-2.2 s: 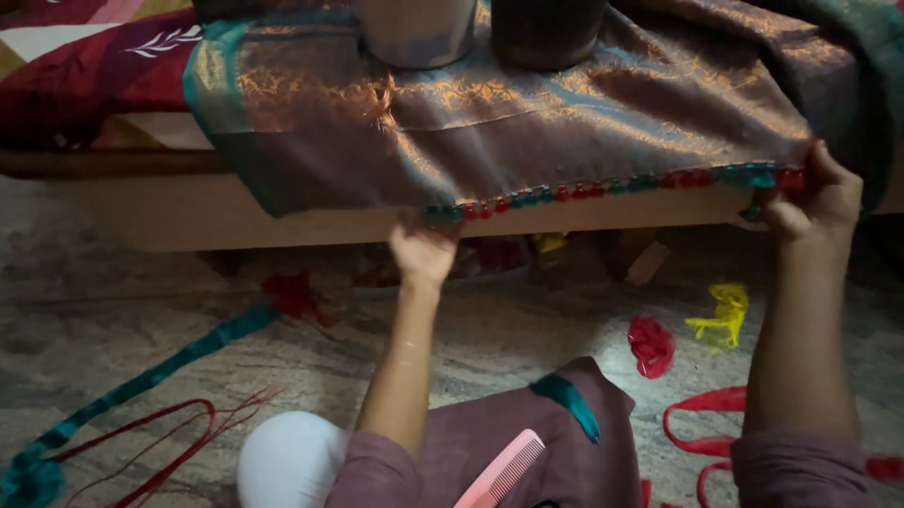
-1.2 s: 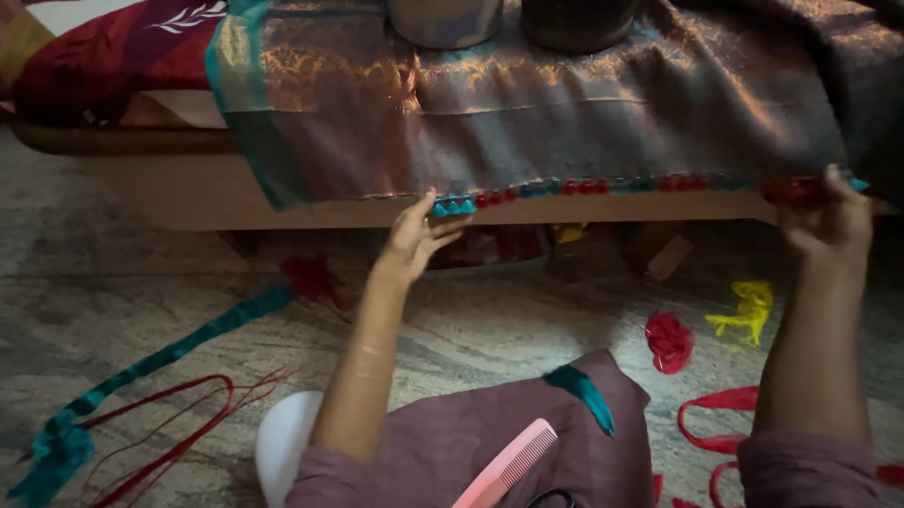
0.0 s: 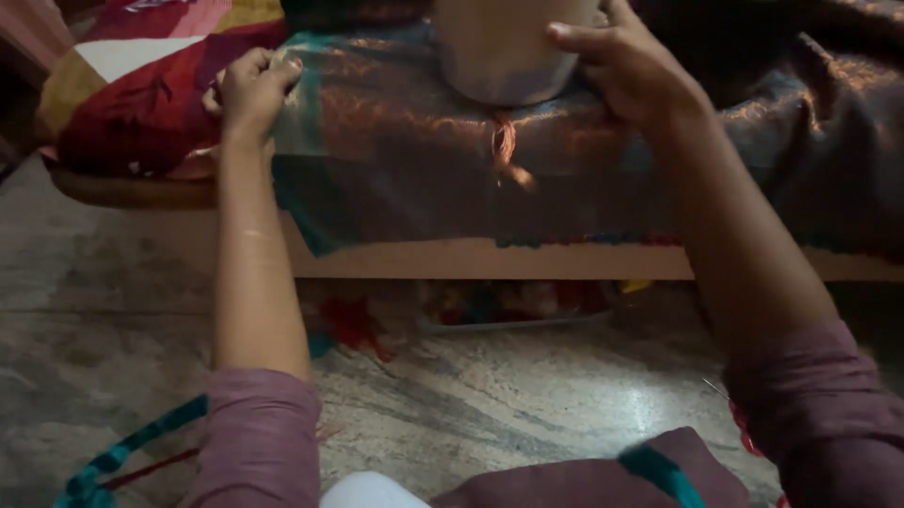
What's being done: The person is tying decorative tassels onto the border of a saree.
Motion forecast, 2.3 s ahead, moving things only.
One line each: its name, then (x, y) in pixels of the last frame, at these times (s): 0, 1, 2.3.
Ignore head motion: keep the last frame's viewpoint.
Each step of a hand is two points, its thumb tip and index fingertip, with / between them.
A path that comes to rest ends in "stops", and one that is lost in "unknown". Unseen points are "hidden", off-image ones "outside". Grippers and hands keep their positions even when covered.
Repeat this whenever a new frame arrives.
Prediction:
grey-blue brocade saree: (565, 162) (550, 146) (567, 140)
beige cylindrical container: (508, 49) (329, 42) (329, 42)
black stone mortar: hidden (690, 65) (473, 30)
left hand: (296, 64)/(292, 77) (265, 69)/(260, 23) (279, 89)/(261, 24)
right hand: (551, 36)/outside (720, 17)/outside (699, 55)/(741, 48)

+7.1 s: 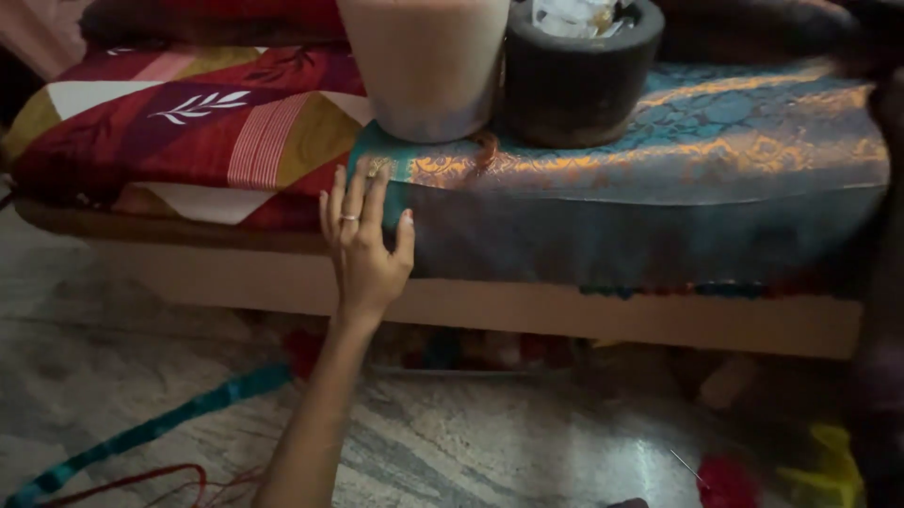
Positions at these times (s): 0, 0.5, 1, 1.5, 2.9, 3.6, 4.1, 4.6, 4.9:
grey-blue brocade saree: (636, 183) (654, 184) (641, 184) (647, 191) (666, 197) (666, 197) (654, 209) (633, 214) (621, 210)
black-handled scissors: hidden hidden hidden hidden hidden hidden (651, 469) (665, 324) (646, 308)
left hand: (409, 219)/(384, 171) (386, 239)/(378, 238) (373, 259)/(374, 267) (372, 263)/(375, 264) (381, 488)/(388, 479) (431, 321)/(423, 300) (424, 282)/(432, 283) (422, 286)/(434, 294) (420, 283)/(435, 292)

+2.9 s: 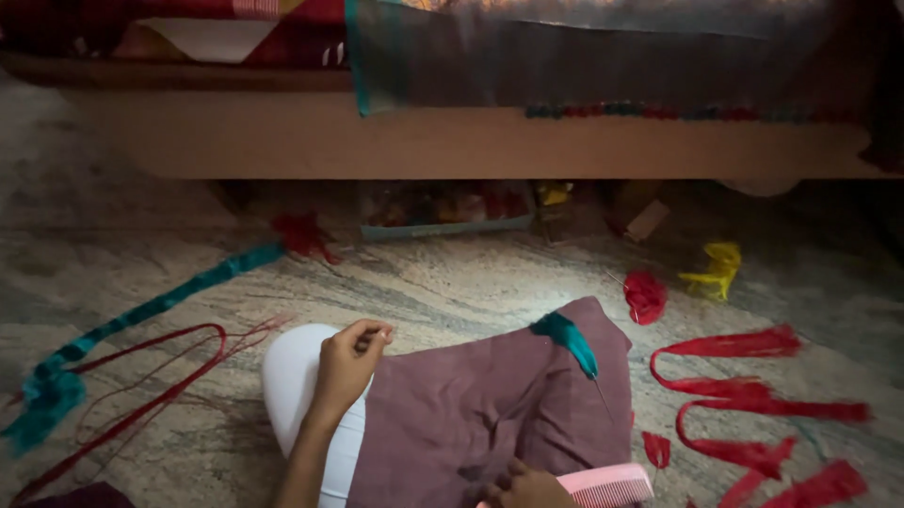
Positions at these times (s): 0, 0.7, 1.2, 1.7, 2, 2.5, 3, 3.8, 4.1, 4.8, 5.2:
grey-blue brocade saree: (614, 54) (614, 54) (601, 65) (582, 65) (571, 62) (566, 63) (562, 63) stops
pink comb: (593, 488) (576, 461) stops
black-handled scissors: hidden hidden (600, 302) (609, 185) (593, 172) (590, 166) (582, 159) (594, 168) (589, 162) (585, 160) (575, 160)
left hand: (380, 331)/(385, 326) (409, 196)/(399, 183) (403, 149)/(410, 151) (403, 145)/(416, 151) stops

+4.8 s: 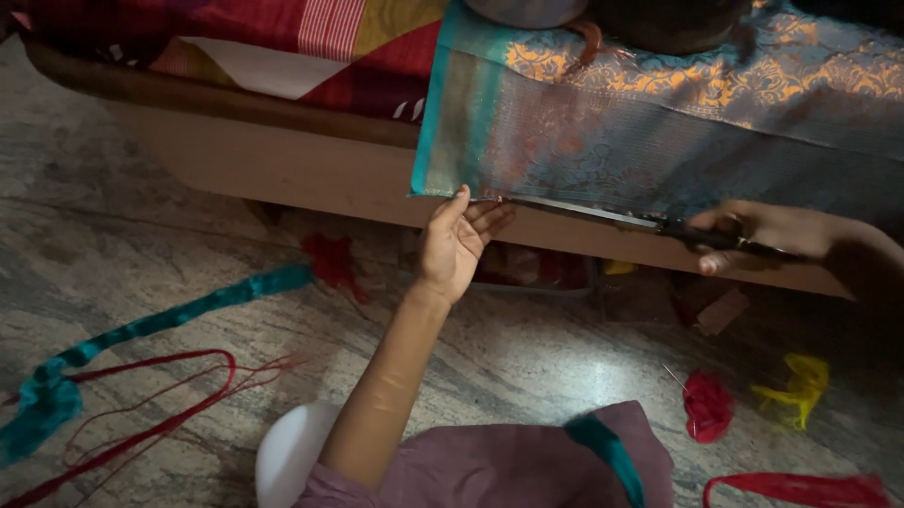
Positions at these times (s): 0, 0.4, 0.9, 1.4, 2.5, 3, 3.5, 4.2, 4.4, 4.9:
grey-blue brocade saree: (671, 124) (670, 124) (671, 122) (677, 123) (694, 129) (733, 136) (739, 150) (748, 134) stops
black-handled scissors: (661, 227) (651, 226) (662, 226) (653, 224) (666, 239) hidden hidden outside stops
short teal thread bundle on a needle: (610, 452) (610, 452) (610, 452) (610, 452) (610, 452) (610, 452) (610, 452) outside (643, 460) (526, 491)
left hand: (463, 188)/(481, 195) (462, 190)/(482, 197) (459, 188)/(468, 194) (458, 190)/(470, 195) (461, 190)/(474, 189) (453, 183)/(471, 182) (618, 176)/(617, 180) (631, 478)/(653, 472) outside/(643, 506) (445, 397)/(442, 389)
right hand: (698, 266)/(701, 229) (684, 263)/(687, 234) (706, 269)/(704, 241) (695, 266)/(697, 230) (726, 275)/(706, 235) outside unknown

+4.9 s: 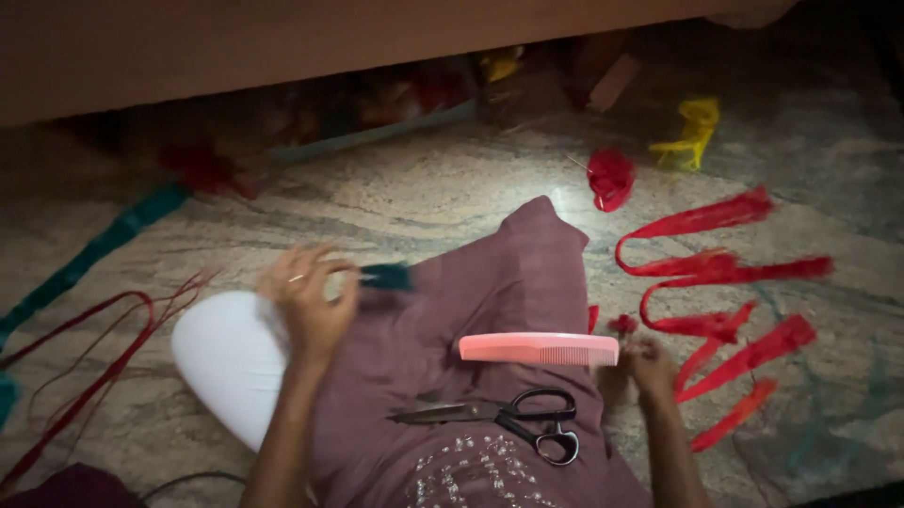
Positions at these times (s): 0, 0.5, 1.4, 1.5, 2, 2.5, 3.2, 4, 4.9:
short teal thread bundle on a needle: (379, 278) (233, 305) stops
short red thread bundle: (623, 326) (573, 239) (482, 195) (481, 189) (462, 175) (467, 168) hidden hidden hidden
thin metal needle: hidden (588, 216) (496, 171) (494, 169) (501, 149) (472, 138) hidden hidden hidden
left hand: (353, 278)/(349, 272) (189, 350)/(130, 357) (479, 186)/(482, 190) (474, 181)/(478, 189) (444, 163)/(445, 176) (402, 100)/(393, 88) (413, 52)/(421, 58) (409, 46)/(413, 64) (410, 46)/(414, 60)
right hand: (629, 350)/(628, 345) (605, 200)/(601, 195) (506, 141)/(506, 142) (505, 138)/(505, 139) (504, 137)/(506, 135) (474, 126)/(468, 120) (439, 81)/(437, 73) (434, 71)/(433, 64) (434, 70)/(432, 63)

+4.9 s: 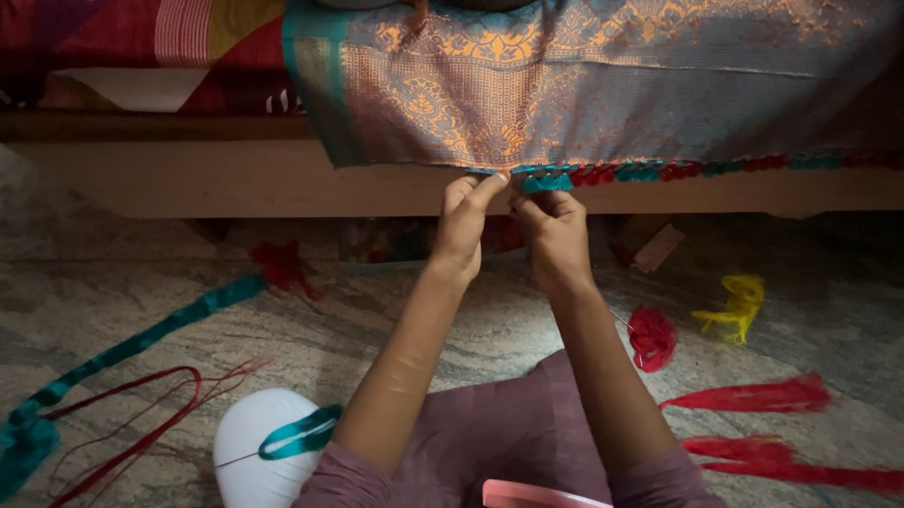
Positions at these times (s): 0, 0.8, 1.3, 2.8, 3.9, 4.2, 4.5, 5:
grey-blue brocade saree: (593, 85) (588, 95) (584, 102) (585, 90) (586, 88) (599, 98) (590, 105) (577, 106)
short red thread bundle: hidden hidden hidden hidden (532, 152) (523, 183) stops
thin metal needle: hidden hidden hidden hidden (560, 115) (565, 173) (600, 250) hidden
left hand: (500, 175)/(501, 187) (499, 168)/(499, 179) (500, 168)/(500, 176) (521, 152)/(530, 154) (518, 165)/(533, 160) (511, 167)/(524, 158) (510, 178)/(521, 157) (496, 202)/(496, 152)
right hand: (518, 196)/(517, 189) (516, 194)/(515, 187) (516, 190)/(517, 181) (544, 120)/(544, 115) (571, 93)/(577, 94) (579, 153)/(584, 152) (616, 238)/(619, 236) (615, 276)/(615, 273)

